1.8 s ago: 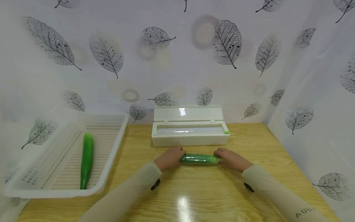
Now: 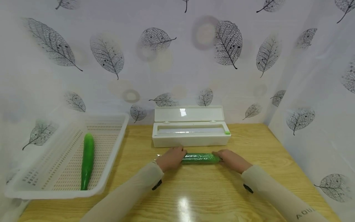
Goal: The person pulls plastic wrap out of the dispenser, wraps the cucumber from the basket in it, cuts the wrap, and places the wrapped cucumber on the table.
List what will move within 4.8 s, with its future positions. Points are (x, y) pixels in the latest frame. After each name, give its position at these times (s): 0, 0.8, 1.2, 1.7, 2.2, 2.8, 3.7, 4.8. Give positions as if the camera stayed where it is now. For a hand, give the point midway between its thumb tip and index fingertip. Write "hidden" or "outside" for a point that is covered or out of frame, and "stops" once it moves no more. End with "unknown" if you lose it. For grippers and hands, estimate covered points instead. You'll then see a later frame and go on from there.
left hand: (183, 160) (185, 157) (184, 159) (185, 159) (186, 161) (182, 161) (171, 163) (171, 164)
right hand: (216, 158) (218, 157) (218, 159) (219, 158) (220, 160) (202, 162) (202, 160) (203, 163)

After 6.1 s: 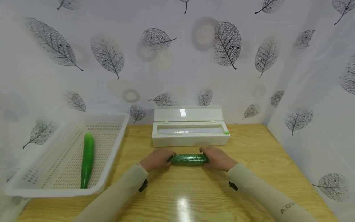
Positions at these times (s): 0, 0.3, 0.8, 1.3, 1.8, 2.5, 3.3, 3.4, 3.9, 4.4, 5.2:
plastic-wrapped green cucumber: (189, 159) (189, 158) (190, 158) (188, 156) (189, 156) (190, 155) (192, 153) (193, 153) (192, 153) (193, 153) (196, 155)
left hand: (172, 161) (173, 161) (171, 160) (170, 160) (169, 159) (169, 151) (170, 151) (170, 151) (169, 153) (171, 153) (178, 155)
right hand: (202, 159) (204, 160) (204, 159) (204, 157) (204, 157) (206, 157) (210, 152) (210, 151) (211, 150) (208, 153) (207, 155)

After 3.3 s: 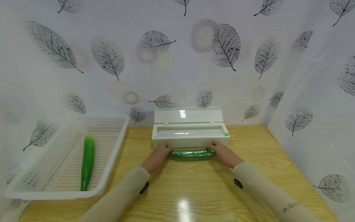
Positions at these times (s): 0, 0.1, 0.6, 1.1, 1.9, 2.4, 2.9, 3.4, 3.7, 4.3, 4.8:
plastic-wrapped green cucumber: (192, 154) (193, 154) (192, 154) (191, 155) (195, 158) (207, 160) (228, 159) (229, 161) (230, 160) (233, 160) (234, 159)
left hand: (170, 153) (170, 152) (169, 154) (171, 154) (178, 157) (177, 157) (169, 151) (197, 155) (201, 157) (202, 159) (205, 153)
right hand: (210, 153) (210, 152) (211, 152) (208, 155) (207, 156) (223, 160) (242, 162) stops

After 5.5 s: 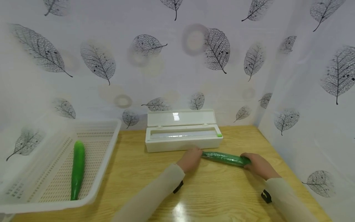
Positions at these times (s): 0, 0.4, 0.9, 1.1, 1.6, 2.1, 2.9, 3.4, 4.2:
plastic-wrapped green cucumber: (230, 160) (250, 161) (253, 152) (249, 149) (245, 150) (231, 140) stops
left hand: (200, 157) (200, 164) (180, 165) (168, 161) (153, 153) (149, 148) (166, 140) (165, 141) (166, 136)
right hand: (243, 162) (266, 165) (267, 162) (261, 159) (252, 158) (245, 148) (207, 138) (204, 140) (201, 136)

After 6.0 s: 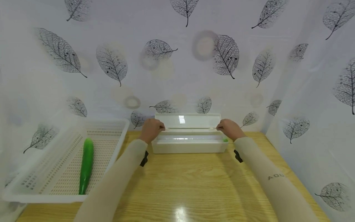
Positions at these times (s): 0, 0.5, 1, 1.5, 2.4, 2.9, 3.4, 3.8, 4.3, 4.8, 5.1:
clear plastic wrap sheet: (191, 134) (191, 133) (191, 132) (191, 132) (192, 131) (192, 128) (193, 128) (194, 131) (194, 137) (193, 143) (194, 148)
left hand: (165, 129) (164, 128) (164, 127) (161, 125) (161, 124) (160, 121) (159, 123) (159, 128) (158, 136) (157, 150) (160, 157)
right hand: (217, 130) (220, 127) (222, 126) (222, 125) (225, 123) (228, 119) (231, 118) (234, 123) (236, 130) (239, 144) (239, 153)

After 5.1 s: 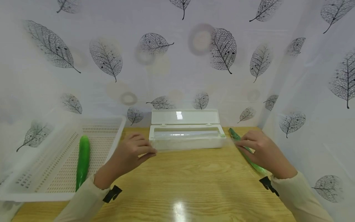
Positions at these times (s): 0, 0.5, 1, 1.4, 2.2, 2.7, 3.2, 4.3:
clear plastic wrap sheet: (191, 144) (191, 158) (190, 163) stops
left hand: (157, 154) (157, 178) (158, 190) (157, 189) (164, 184) (166, 180) (154, 160) unknown
right hand: (236, 148) (232, 174) (229, 184) (225, 185) (217, 180) (212, 175) (225, 131) (221, 130)

